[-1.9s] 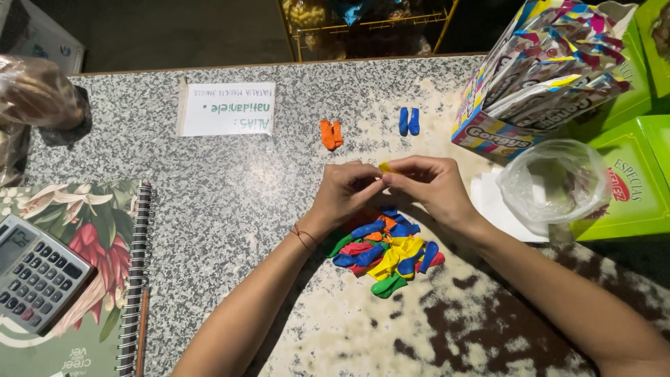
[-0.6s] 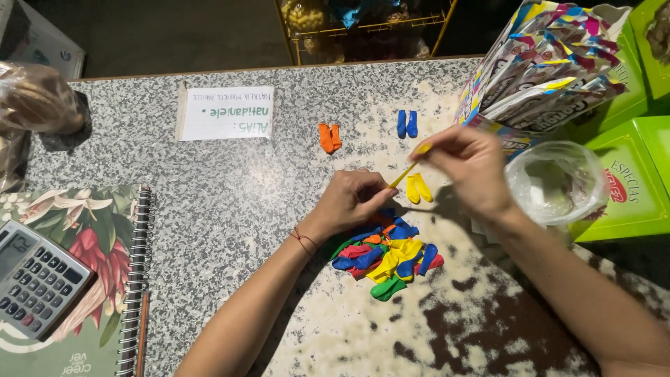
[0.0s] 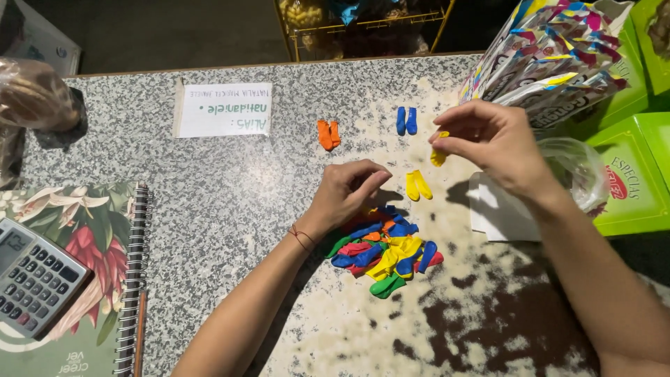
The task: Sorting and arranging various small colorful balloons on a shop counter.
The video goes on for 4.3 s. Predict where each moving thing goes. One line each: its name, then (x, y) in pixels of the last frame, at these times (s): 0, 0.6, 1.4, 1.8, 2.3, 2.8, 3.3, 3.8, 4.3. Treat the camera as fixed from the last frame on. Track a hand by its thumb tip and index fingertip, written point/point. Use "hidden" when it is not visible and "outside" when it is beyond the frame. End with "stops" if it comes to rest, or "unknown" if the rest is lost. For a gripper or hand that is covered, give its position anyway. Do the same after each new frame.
yellow balloon: (439, 150) (434, 192) (431, 179) (431, 179) (431, 179) hidden hidden hidden hidden
blue balloon: (403, 228) (403, 228) (403, 228) (387, 228) (390, 223) (399, 184) (388, 179) (388, 172) (383, 166)
left hand: (386, 174)/(390, 178) (382, 170)/(384, 186) (381, 168)/(381, 188) (382, 167)/(379, 191) (384, 168)/(381, 189) (392, 184)/(393, 195) (392, 184)/(392, 193) (390, 181)/(391, 178) (387, 174)/(387, 179)
right hand: (433, 153)/(436, 124) (426, 192)/(421, 173) (387, 238)/(385, 211) (387, 234)/(390, 231) (390, 223)/(384, 219) (396, 176)/(394, 158) (385, 178)/(386, 159) (383, 179)/(382, 168) (381, 186)/(385, 164)

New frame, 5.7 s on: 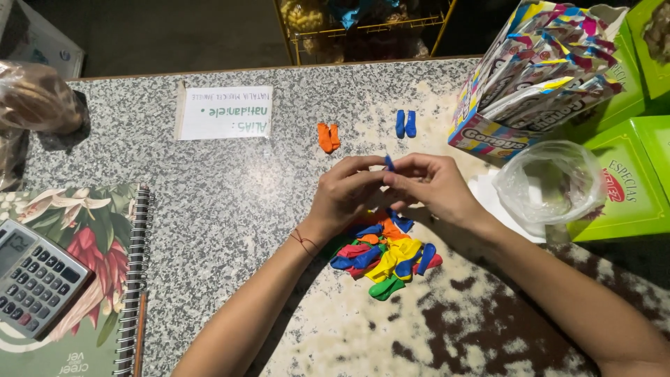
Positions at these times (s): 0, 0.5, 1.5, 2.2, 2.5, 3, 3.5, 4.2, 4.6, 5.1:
blue balloon: (388, 164) (387, 180) (377, 176) (377, 173) (393, 168) (387, 177) (397, 178) (412, 169) (410, 163) (405, 124)
left hand: (380, 177)/(392, 175) (394, 185)/(390, 194) (387, 180)/(390, 193) (385, 178)/(385, 192) (382, 177)/(389, 184) (389, 187)/(387, 194) (398, 192)/(396, 191) (392, 189)/(387, 200) (384, 180)/(387, 172) (363, 160)/(373, 172)
right hand: (382, 180)/(382, 173) (385, 187)/(382, 178) (385, 174)/(383, 172) (383, 180)/(387, 172) (403, 155)/(402, 159) (379, 191)/(378, 172) (384, 178)/(389, 167) (410, 158)/(417, 149) (401, 160)/(406, 146) (398, 127)/(401, 110)

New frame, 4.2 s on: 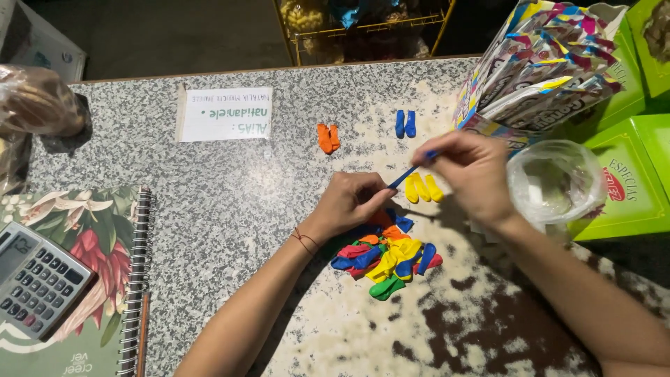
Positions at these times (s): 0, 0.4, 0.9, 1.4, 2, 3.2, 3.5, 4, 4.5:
blue balloon: (411, 170) (410, 163) (405, 125) stops
blue balloon: (403, 224) (403, 224) (403, 224) (403, 224) (393, 212) (375, 201) (372, 201) (375, 192) (374, 186)
left hand: (392, 190)/(388, 201) (384, 180)/(387, 172) (363, 161)/(373, 172) (359, 158)/(370, 176) (384, 212)/(390, 190) (375, 200)/(381, 195) (376, 198)/(383, 196) (385, 209)/(374, 217) (376, 196)/(376, 209)
right hand: (410, 158)/(417, 150) (401, 160)/(405, 147) (399, 128)/(401, 110) (407, 127)/(403, 114) (398, 225)/(405, 222) (372, 204)/(374, 189) (379, 198)/(378, 191) stops

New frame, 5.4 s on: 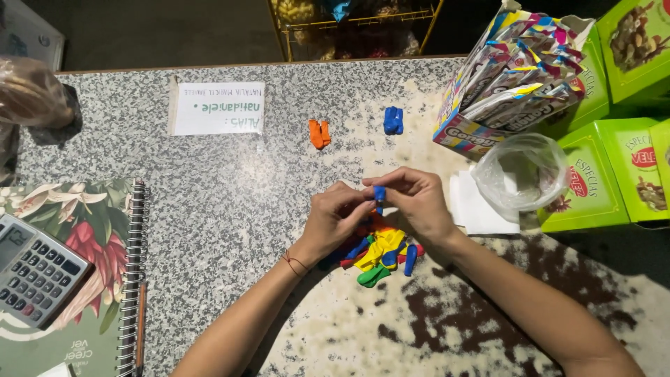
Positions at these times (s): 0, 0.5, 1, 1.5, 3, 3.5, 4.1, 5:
blue balloon: (379, 196) (405, 169) (385, 148) (376, 128) stops
blue balloon: hidden hidden (376, 210) (376, 210) (374, 199) (362, 177) (351, 179) (363, 175)
left hand: (374, 204)/(371, 204) (378, 209)/(374, 214) (372, 196)/(367, 181) (362, 189)/(362, 183) (370, 201)/(372, 199) (359, 186)/(360, 185) (360, 188)/(361, 199) (364, 192)/(363, 199)
right hand: (368, 189)/(372, 181) (409, 149)/(419, 143) (383, 148)/(393, 128) (371, 115)/(369, 104) (375, 189)/(375, 177) (362, 192)/(357, 185) (359, 177)/(355, 180) (358, 185)/(360, 179)

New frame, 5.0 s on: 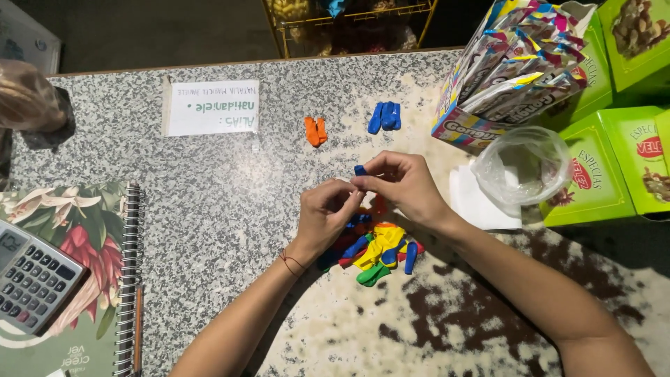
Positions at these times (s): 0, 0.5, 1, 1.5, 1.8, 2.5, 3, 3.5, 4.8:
blue balloon: (360, 172) (364, 178) (367, 177) (384, 120) (381, 114) (386, 117) stops
orange balloon: (379, 204) (379, 204) (379, 204) (379, 204) (379, 204) (376, 205) (364, 186) (352, 182) (347, 175)
left hand: (362, 189)/(361, 196) (365, 196)/(364, 203) (368, 197)/(362, 206) (361, 186)/(362, 180) (357, 184)/(360, 186) (342, 176)/(353, 181) (367, 191)/(371, 186) (352, 182)/(353, 176) (353, 180)/(352, 196)
right hand: (355, 182)/(358, 176) (359, 173)/(367, 160) (360, 178)/(374, 159) (373, 123)/(384, 94) (370, 115)/(372, 95) (379, 197)/(385, 193) (366, 185)/(368, 175) (350, 192)/(349, 185) (353, 182)/(348, 175)

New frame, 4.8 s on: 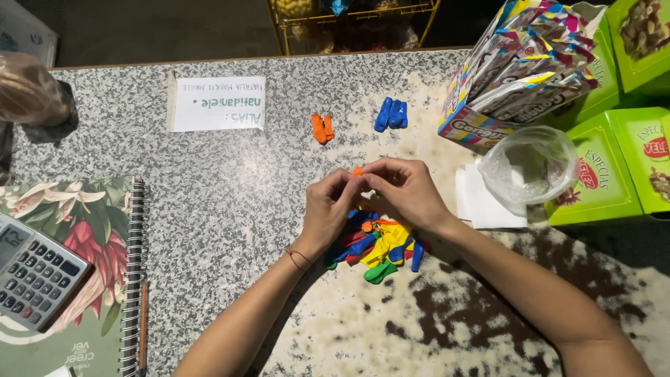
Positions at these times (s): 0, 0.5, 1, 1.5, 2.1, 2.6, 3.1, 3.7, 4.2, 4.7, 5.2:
orange balloon: (358, 172) (360, 175) (364, 176) (387, 150) (400, 160) (373, 162) (320, 127) (327, 129) stops
yellow balloon: hidden hidden hidden hidden hidden (357, 204) (357, 204) (358, 203) (371, 183) (357, 172) (370, 170)
left hand: (362, 178)/(360, 193) (351, 175)/(354, 196) (369, 191)/(366, 195) (378, 190)/(375, 191) (382, 199)/(376, 200) (365, 179)/(363, 174) (335, 164)/(343, 203) (326, 160)/(337, 199) (362, 177)/(364, 200) (360, 180)/(364, 193) (357, 182)/(359, 193)
right hand: (362, 179)/(357, 173) (366, 167)/(364, 165) (361, 186)/(359, 177) (379, 157)/(380, 159) (415, 130)/(415, 124) (365, 168)/(366, 153) (321, 127)/(318, 109) (362, 200)/(363, 193) (369, 183)/(368, 178) (359, 182)/(359, 177) (381, 154)/(382, 158)

